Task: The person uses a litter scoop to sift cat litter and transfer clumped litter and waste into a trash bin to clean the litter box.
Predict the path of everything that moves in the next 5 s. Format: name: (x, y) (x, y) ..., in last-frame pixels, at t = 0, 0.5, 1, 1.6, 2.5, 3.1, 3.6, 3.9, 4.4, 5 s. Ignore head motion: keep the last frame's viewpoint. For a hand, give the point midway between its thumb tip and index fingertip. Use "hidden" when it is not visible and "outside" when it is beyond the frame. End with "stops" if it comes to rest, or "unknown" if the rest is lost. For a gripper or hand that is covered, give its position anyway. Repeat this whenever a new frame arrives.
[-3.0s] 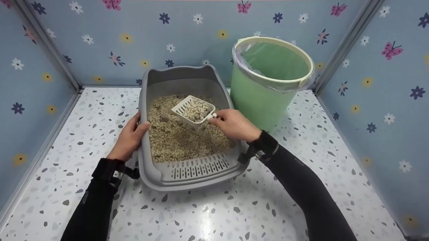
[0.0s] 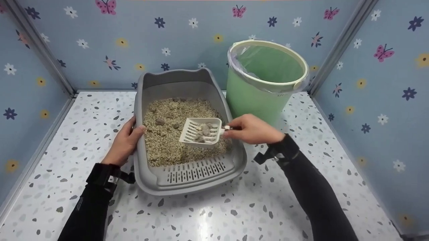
white slotted litter scoop: (204, 131) hidden hidden (208, 133) (206, 126) (224, 84) (259, 53) (265, 56) (265, 60) (265, 49)

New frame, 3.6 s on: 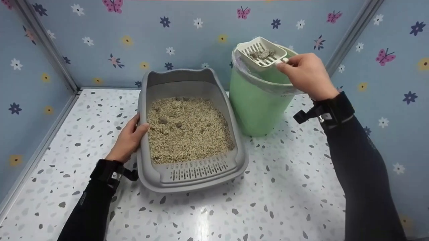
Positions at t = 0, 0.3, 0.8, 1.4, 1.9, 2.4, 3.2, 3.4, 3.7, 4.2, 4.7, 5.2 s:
white slotted litter scoop: (263, 54) (269, 57) (270, 61) (269, 50) (220, 96) (214, 115) hidden hidden hidden (221, 124) (214, 124) (208, 124)
right hand: (272, 68) (275, 70) (280, 67) (280, 58) (234, 97) (222, 107) (203, 104) (205, 104) (208, 102) (211, 99) (210, 106) (209, 106)

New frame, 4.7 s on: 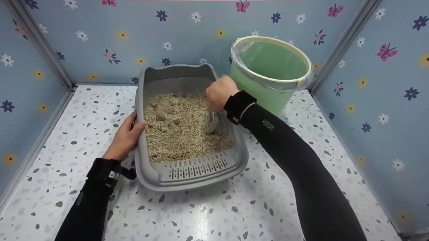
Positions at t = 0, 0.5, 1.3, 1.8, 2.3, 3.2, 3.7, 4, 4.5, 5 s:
white slotted litter scoop: (212, 121) (207, 121) (195, 120) (181, 120) (176, 120) (169, 122) stops
right hand: (209, 103) (207, 103) (202, 107) (190, 112) (186, 113) (178, 117) stops

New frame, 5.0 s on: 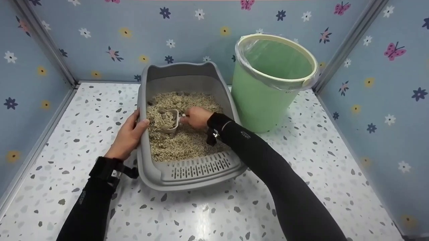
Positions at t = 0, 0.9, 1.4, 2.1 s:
white slotted litter scoop: (168, 120) (166, 118) (167, 113) (188, 107)
right hand: (180, 118) (180, 115) (183, 112) (201, 110)

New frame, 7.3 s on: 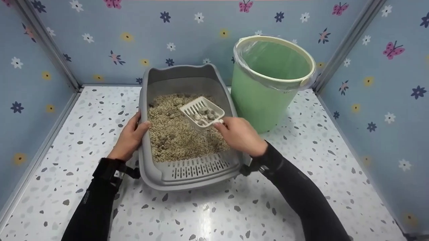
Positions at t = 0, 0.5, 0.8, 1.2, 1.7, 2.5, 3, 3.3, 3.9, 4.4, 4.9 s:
white slotted litter scoop: (204, 113) (200, 107) (206, 121) (207, 122) (207, 116) (222, 84) (245, 54) (261, 49) (269, 55) (269, 55) (268, 48)
right hand: (213, 127) (211, 123) (216, 131) (217, 132) (218, 129) (234, 100) (256, 72) (268, 66) (281, 70) (285, 67) (278, 60)

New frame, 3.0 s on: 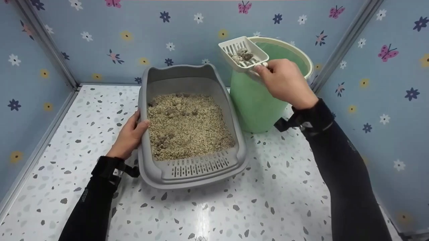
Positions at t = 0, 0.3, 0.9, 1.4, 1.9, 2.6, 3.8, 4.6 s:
white slotted litter scoop: (245, 54) (260, 49) (269, 56) (268, 56) (267, 49) (198, 117) (181, 150) (166, 138)
right hand: (255, 72) (267, 67) (280, 70) (284, 68) (277, 61) (212, 118) (188, 141) (180, 132)

